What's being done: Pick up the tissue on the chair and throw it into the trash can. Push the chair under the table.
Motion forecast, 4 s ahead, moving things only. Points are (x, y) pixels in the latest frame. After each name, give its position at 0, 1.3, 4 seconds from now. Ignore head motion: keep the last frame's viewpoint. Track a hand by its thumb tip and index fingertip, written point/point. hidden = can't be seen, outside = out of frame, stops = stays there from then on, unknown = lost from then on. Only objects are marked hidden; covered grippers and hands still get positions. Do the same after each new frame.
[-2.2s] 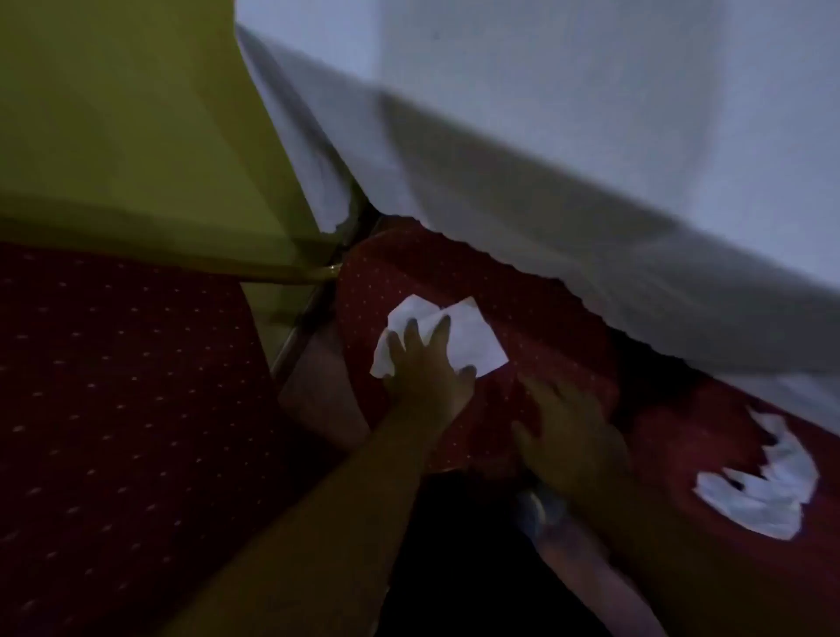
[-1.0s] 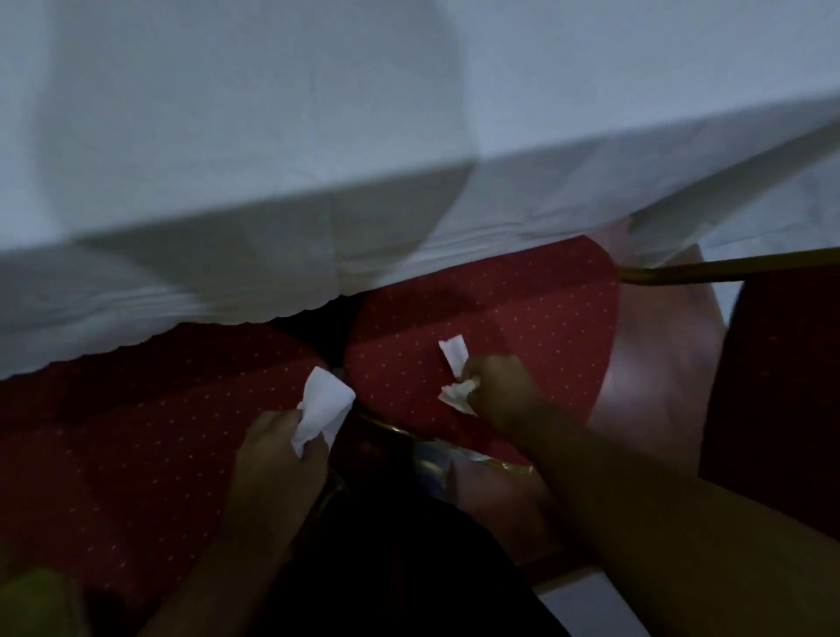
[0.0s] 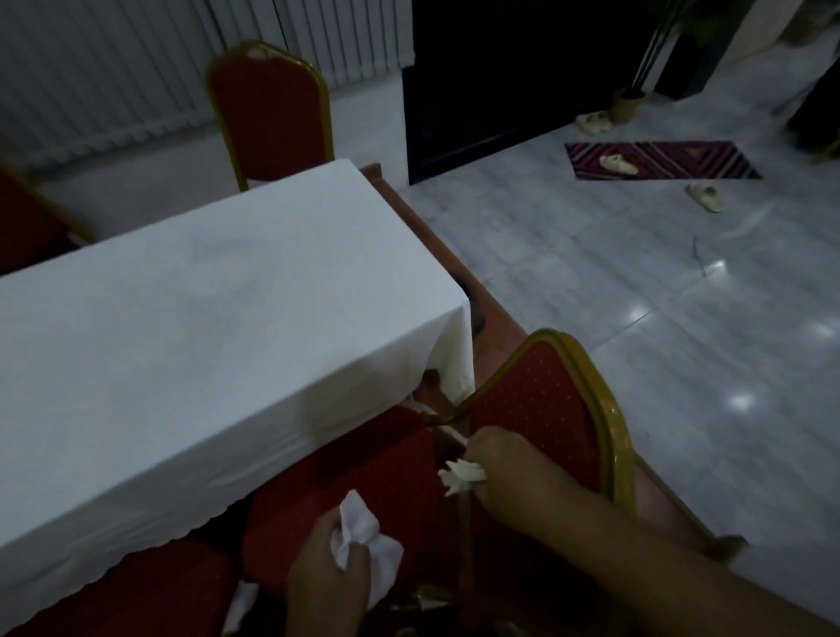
white tissue: (366, 545) (532, 262) hidden
white tissue: (461, 477) (591, 228) hidden
left hand: (355, 539)/(350, 509) (532, 265)/(527, 257) unknown
right hand: (475, 472)/(471, 473) (594, 264)/(577, 260) unknown

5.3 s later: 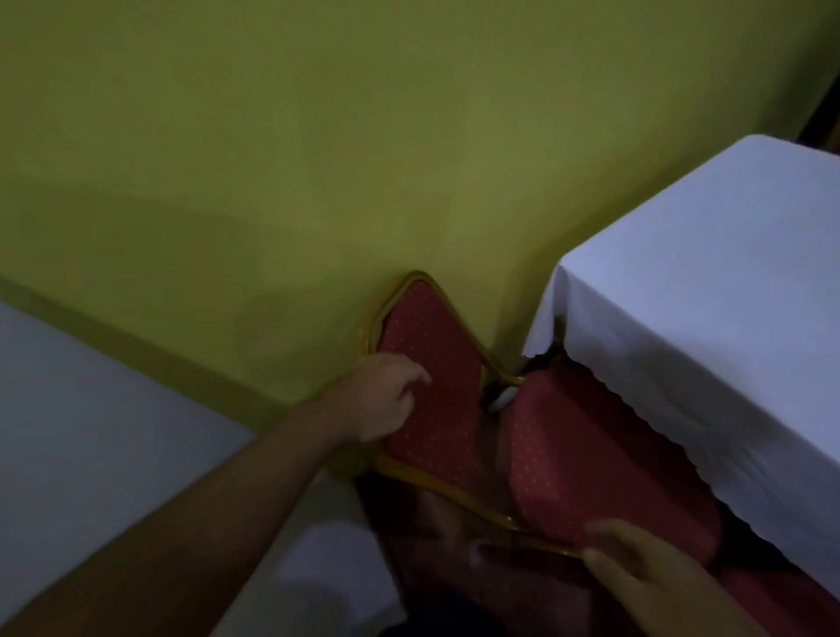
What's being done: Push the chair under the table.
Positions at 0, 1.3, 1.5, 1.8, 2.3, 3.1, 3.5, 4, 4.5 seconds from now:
red padded chair with gold frame: hidden (516, 467) (536, 511) (535, 516) (539, 526) (539, 510) (534, 483) stops

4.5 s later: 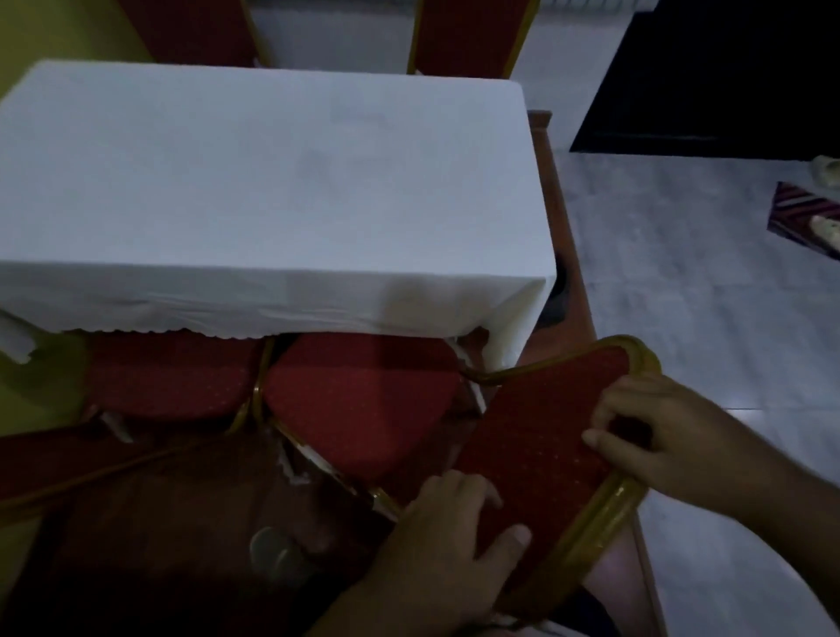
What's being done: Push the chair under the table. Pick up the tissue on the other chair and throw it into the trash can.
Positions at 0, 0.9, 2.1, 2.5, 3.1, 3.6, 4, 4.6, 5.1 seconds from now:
red padded chair with gold frame: (525, 447) (484, 469) (385, 471) (379, 461) (374, 469) (359, 374) (359, 374) (359, 374) hidden
left hand: (527, 537)/(503, 509) (521, 610)/(525, 542) (264, 544)/(269, 514) (242, 521)/(251, 497) (296, 499)/(295, 489) (694, 378)/(673, 355) (759, 242)/(731, 228) (725, 96)/(692, 94) (630, 39)/(612, 46)
right hand: (584, 440)/(602, 447) (607, 471)/(631, 470) (315, 528)/(364, 524) (294, 513)/(340, 506) (363, 510)/(376, 466) (797, 431)/(782, 392) (831, 275)/(827, 245) (804, 111)/(793, 91) (674, 35)/(656, 21)

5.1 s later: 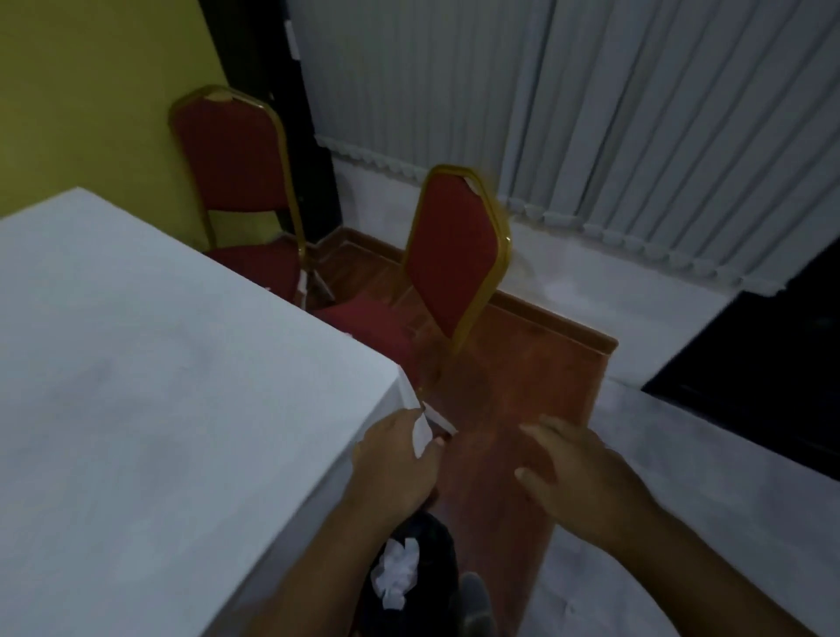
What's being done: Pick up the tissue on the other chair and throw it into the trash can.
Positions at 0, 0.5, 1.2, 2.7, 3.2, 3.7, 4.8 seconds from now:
white tissue: hidden (252, 290) (252, 290) hidden hidden (444, 489) hidden
white tissue: hidden (320, 352) (320, 352) (332, 354) (398, 360) (455, 445) hidden
left hand: (438, 436)/(428, 424) (425, 298)/(401, 288) (326, 253)/(314, 251) unknown
right hand: (517, 464)/(523, 415) (476, 296)/(464, 275) (353, 237)/(341, 224) (356, 350)/(309, 331) (394, 348)/(389, 349) (448, 439)/(432, 453) (449, 342)/(424, 350)

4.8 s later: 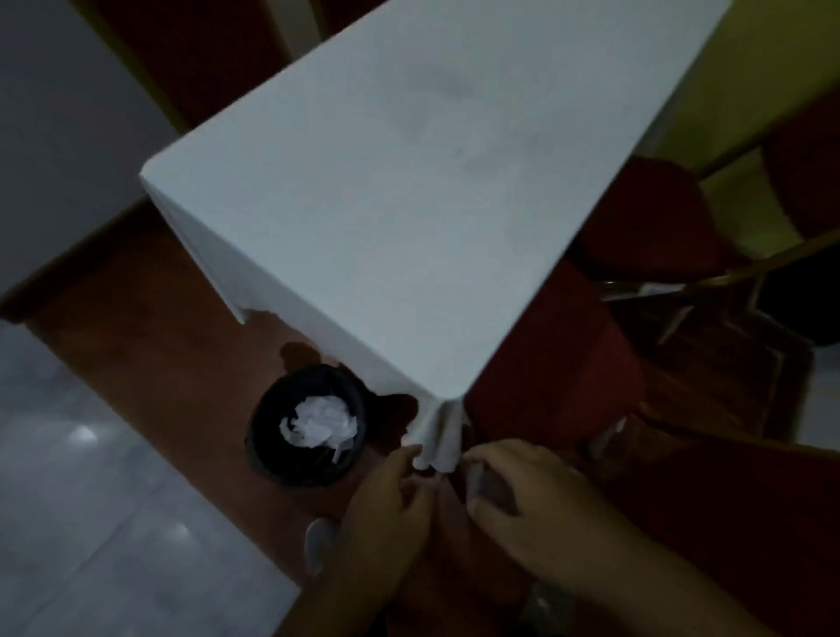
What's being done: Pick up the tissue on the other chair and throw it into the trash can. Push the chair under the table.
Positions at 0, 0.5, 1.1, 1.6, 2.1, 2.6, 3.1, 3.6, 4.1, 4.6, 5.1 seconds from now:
red padded chair with gold frame: (577, 381) (692, 498) (690, 477) (733, 425) (748, 386) (758, 374) (756, 354) (758, 334) (770, 324) (798, 318) (839, 278)
left hand: (436, 476)/(446, 452) outside (833, 541)/(784, 568) outside outside outside outside outside outside outside outside
right hand: (466, 498)/(462, 446) outside outside outside outside outside outside outside outside outside outside

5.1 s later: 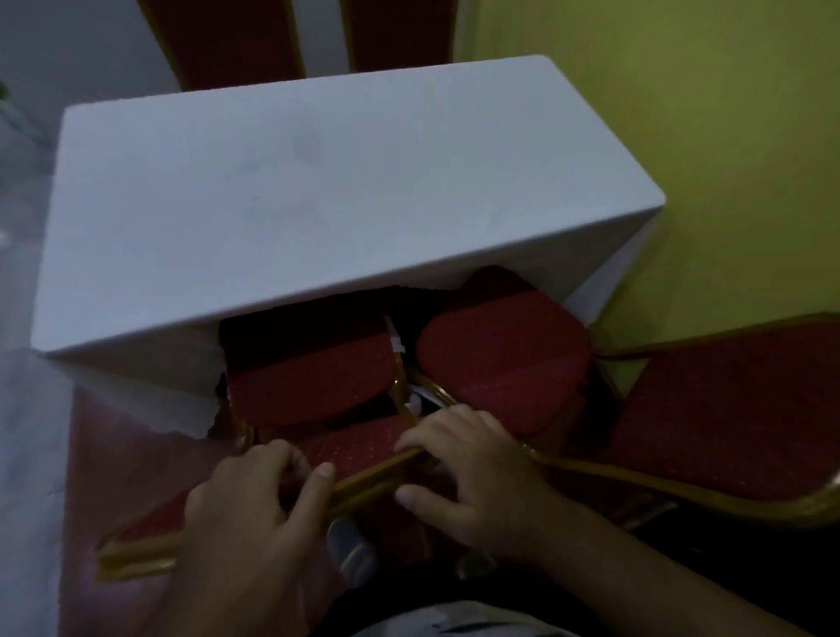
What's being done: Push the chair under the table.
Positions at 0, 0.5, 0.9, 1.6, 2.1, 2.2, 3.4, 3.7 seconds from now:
red padded chair with gold frame: (328, 453) (406, 438) stops
red padded chair with gold frame: (669, 414) (824, 401) outside (812, 405) (791, 400) (798, 391) (736, 333) (718, 333)
left hand: (328, 471)/(305, 494) (791, 399)/(756, 402) outside (791, 503)/(768, 465) (775, 452)/(719, 456) (769, 439)/(714, 444) (670, 345)/(651, 360) (675, 347)/(654, 361)
right hand: (399, 489)/(399, 449) outside outside (783, 475)/(793, 449) (748, 464)/(783, 431) (740, 445)/(778, 416) (669, 349)/(707, 338) (675, 345)/(706, 338)

